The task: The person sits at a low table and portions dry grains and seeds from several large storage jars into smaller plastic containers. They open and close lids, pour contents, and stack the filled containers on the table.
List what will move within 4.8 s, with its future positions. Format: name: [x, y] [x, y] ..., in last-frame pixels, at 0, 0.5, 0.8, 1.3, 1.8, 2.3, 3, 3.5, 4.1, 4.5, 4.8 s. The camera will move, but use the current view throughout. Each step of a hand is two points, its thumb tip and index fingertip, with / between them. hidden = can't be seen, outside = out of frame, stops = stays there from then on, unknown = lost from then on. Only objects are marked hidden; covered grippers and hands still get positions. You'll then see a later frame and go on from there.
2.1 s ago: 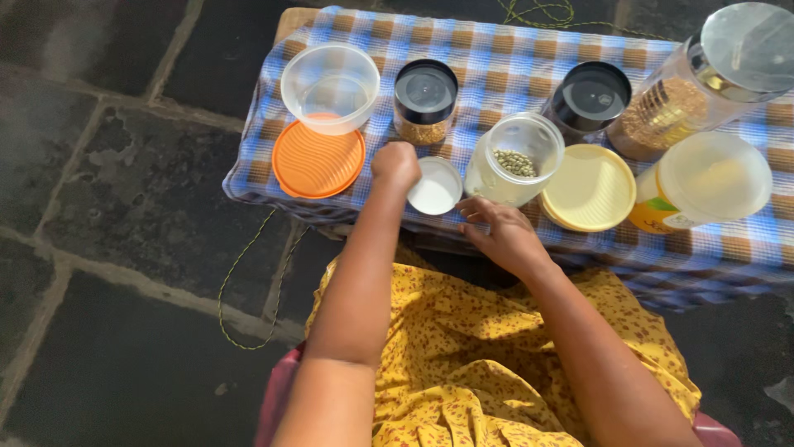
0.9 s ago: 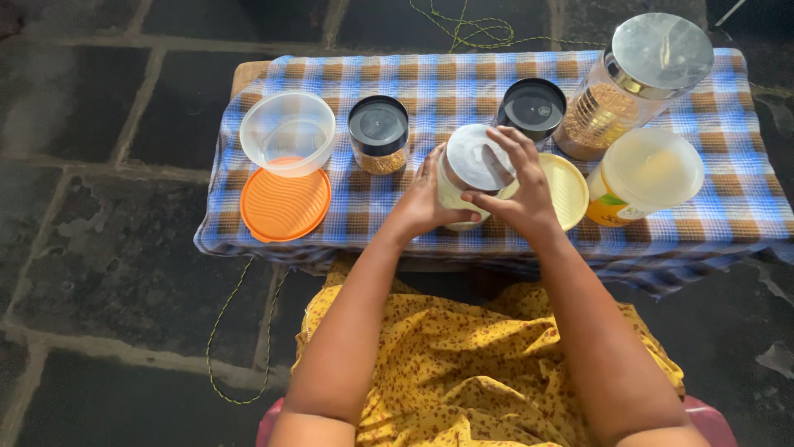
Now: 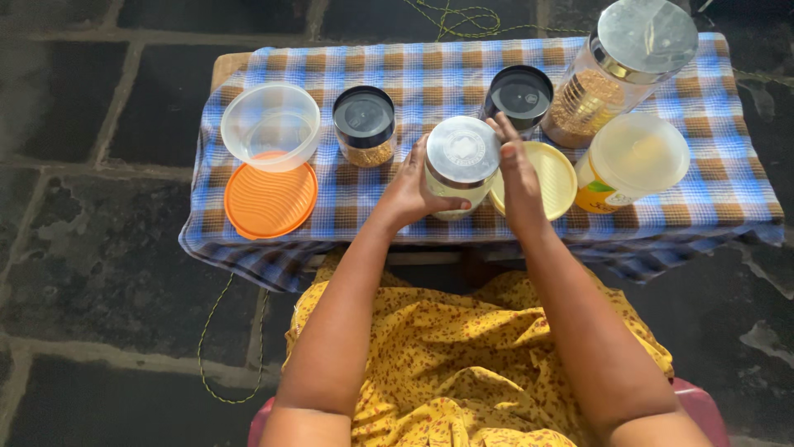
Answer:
small silver jar lid: [463, 150] [468, 151] [467, 153] [466, 152] [468, 152] [465, 50] [454, 44] stops
frosted jar of green seeds: [458, 186] [459, 187] [460, 186] [458, 187] [458, 186] [448, 89] stops
black-lidded jar of yellow lentils: [365, 127] [365, 127] [365, 127] [365, 127] [365, 127] [365, 127] [365, 124] [378, 102] [377, 90] stops
clear round plastic container: [270, 127] [270, 127] [270, 127] [270, 127] [270, 127] [270, 127] [270, 127] [270, 127] [360, 168] [433, 168] [431, 155]
left hand: [472, 209]/[431, 127] [473, 212]/[430, 128] [472, 211]/[432, 128] [472, 209]/[434, 128] [464, 214]/[435, 127] [442, 218]/[420, 175] [421, 206]/[400, 188] [340, 144]/[321, 123] [406, 178]/[408, 181] [462, 222]/[472, 201] [427, 166]/[416, 160]
right hand: [511, 145]/[500, 113] [525, 140]/[520, 107] [449, 190]/[493, 112] [451, 187]/[480, 103] [440, 193]/[509, 119] [435, 84]/[495, 37] [376, 161]/[386, 102] [393, 139]/[399, 91] [510, 161]/[515, 136] [556, 133]/[556, 118] [543, 139]/[544, 127]

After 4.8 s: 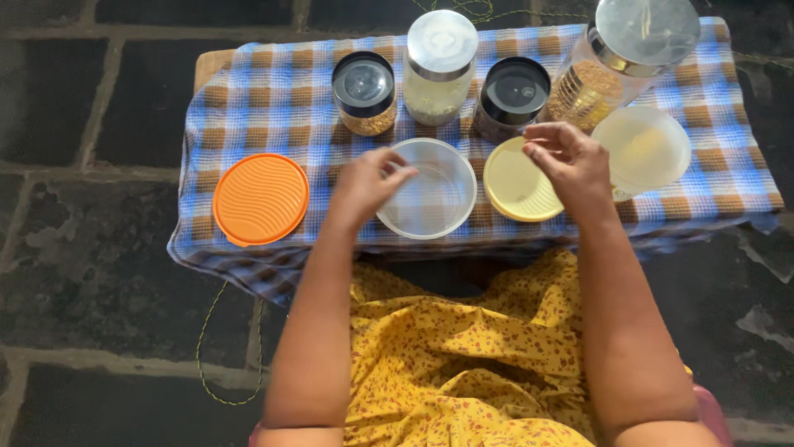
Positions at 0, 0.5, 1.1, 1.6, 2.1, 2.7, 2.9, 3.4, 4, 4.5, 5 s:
yellow-labelled plastic tub: [625, 165] [625, 165] [625, 165] [616, 162] [611, 130] [472, 154] [471, 156] [441, 165] [366, 124] [322, 137] [332, 141]
translucent white tub lid: [643, 148] [643, 148] [643, 148] [642, 142] [668, 112] [514, 140] [583, 118] [595, 156] [586, 166] [587, 162] [579, 168]
left hand: [415, 174]/[404, 167] [369, 171]/[366, 159] [369, 152]/[358, 142] [380, 146]/[367, 135] [415, 145]/[403, 124] [433, 159]/[458, 149] [416, 147]/[461, 148] [366, 136]/[420, 127] [288, 107]/[329, 94] [267, 118]/[290, 115] [287, 121]/[306, 111]
right hand: [532, 145]/[533, 132] [648, 115]/[670, 96] [592, 135]/[680, 74] [591, 176]/[676, 117] [614, 160]/[697, 84] [494, 182]/[534, 107] [576, 176]/[601, 94] [644, 118]/[610, 131] [613, 146]/[615, 162] [610, 152]/[618, 149] [619, 161]/[620, 149]

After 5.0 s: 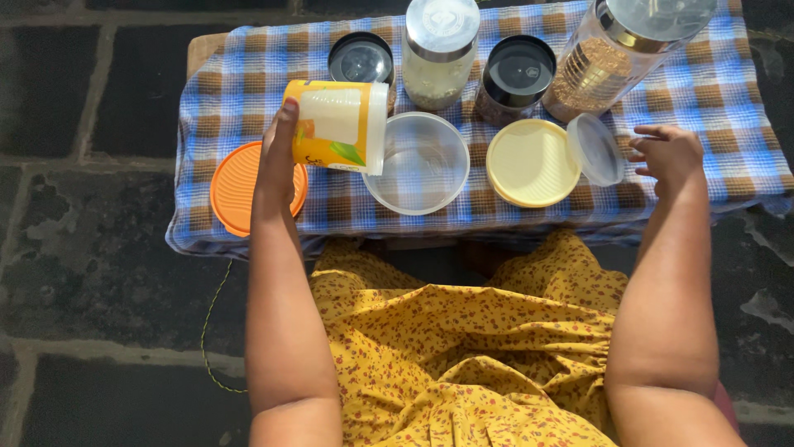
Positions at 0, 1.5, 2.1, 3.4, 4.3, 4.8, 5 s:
yellow-labelled plastic tub: [335, 125] [347, 122] [352, 118] [357, 118] [360, 114] [372, 118] [379, 119]
left hand: [288, 105]/[308, 95] [302, 102]/[307, 79] [308, 99]/[312, 75] [316, 99]/[315, 67] [320, 102]/[311, 63] [358, 111]/[330, 61] [384, 123]/[350, 64]
right hand: [633, 142]/[634, 130] [606, 112]/[612, 103] [569, 114]/[576, 99] [498, 136]/[496, 119] stops

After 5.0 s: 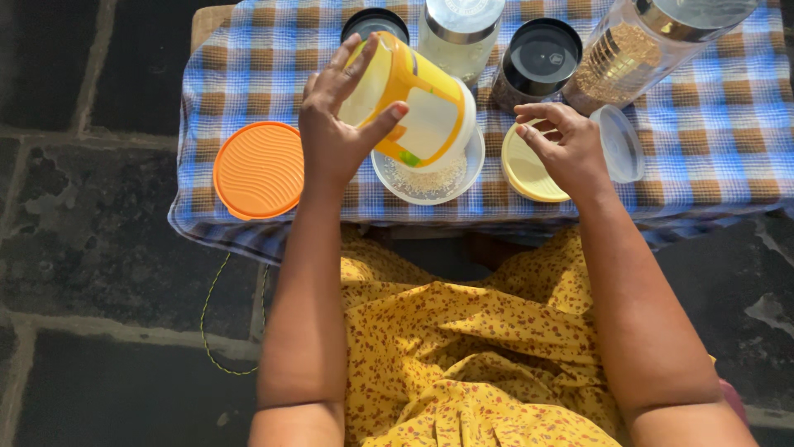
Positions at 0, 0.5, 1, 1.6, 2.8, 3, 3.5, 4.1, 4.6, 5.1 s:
yellow-labelled plastic tub: [409, 102] [446, 101] [464, 106] [702, 124] [655, 148] stops
translucent white tub lid: [619, 143] [619, 143] [619, 143] [619, 143] [634, 137] [701, 112] [717, 107] [698, 106] [694, 123] [694, 123]
left hand: [404, 109]/[370, 45] [430, 103]/[380, 37] [424, 112]/[396, 63] [462, 131]/[439, 81] [466, 146]/[440, 86] [465, 148]/[440, 88] [467, 150]/[441, 90] [466, 149]/[439, 87] [360, 131]/[328, 100] [330, 152]/[311, 134]
right hand: [519, 128]/[519, 110] [490, 163]/[480, 133] [516, 141]/[511, 132] [712, 124]/[717, 112] [650, 116]/[655, 100] [766, 109]/[773, 90] [756, 106]/[773, 91] [648, 135]/[750, 77] [608, 132]/[689, 71] [491, 160]/[500, 127]

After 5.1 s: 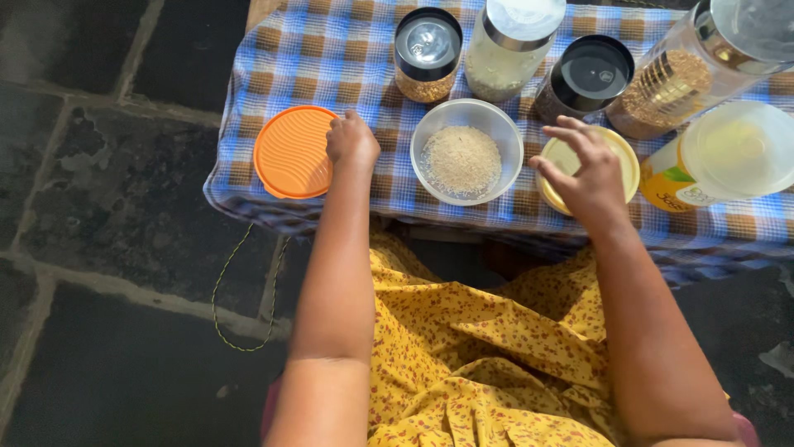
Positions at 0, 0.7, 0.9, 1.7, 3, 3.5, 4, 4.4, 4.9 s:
orange ribbed lid: [300, 151] [302, 152] [300, 151] [480, 102] [471, 153] stops
left hand: [364, 137]/[348, 118] [349, 122]/[340, 116] [343, 132]/[343, 132] [415, 90]/[427, 93] [419, 146]/[409, 121] [427, 167]/[421, 120] [427, 166]/[426, 121] [426, 165]/[422, 120] [420, 121]/[408, 117]
right hand: [531, 162]/[544, 130] [537, 155]/[548, 127] [540, 152]/[550, 126] [533, 155]/[535, 129] [509, 165]/[522, 137] [488, 196]/[527, 135] [477, 204]/[529, 137] [511, 169]/[528, 136] [510, 170]/[518, 140]

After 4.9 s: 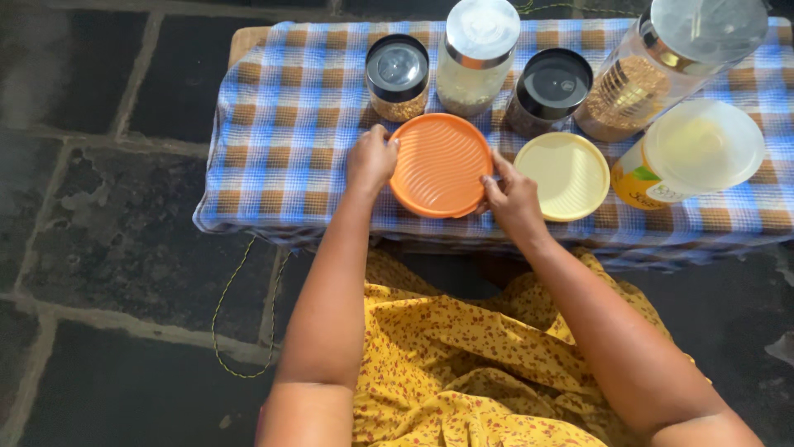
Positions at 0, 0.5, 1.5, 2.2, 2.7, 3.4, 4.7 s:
clear round plastic container: [440, 170] [305, 169] [259, 173] stops
orange ribbed lid: [440, 165] [300, 160] [261, 171] stops
yellow-labelled plastic tub: [664, 168] [664, 168] [664, 168] [664, 168] [668, 161] [664, 162] [462, 165]
translucent white tub lid: [705, 145] [705, 145] [705, 145] [705, 145] [706, 127] [700, 135] [528, 173]
pale yellow lidded container: [562, 176] [562, 176] [456, 174] [362, 135] [291, 113] [247, 152] [247, 152]
left hand: [395, 138]/[385, 135] [246, 154]/[241, 153] [365, 142]/[349, 136] [320, 125]/[315, 105] [237, 128]/[233, 108] [314, 106]/[285, 84] [383, 118]/[379, 71]
right hand: [481, 178]/[487, 149] [426, 235]/[414, 206] [488, 184]/[493, 156] [630, 147]/[676, 106] [678, 160]/[688, 147] [647, 159]/[703, 119] [552, 154]/[583, 134]

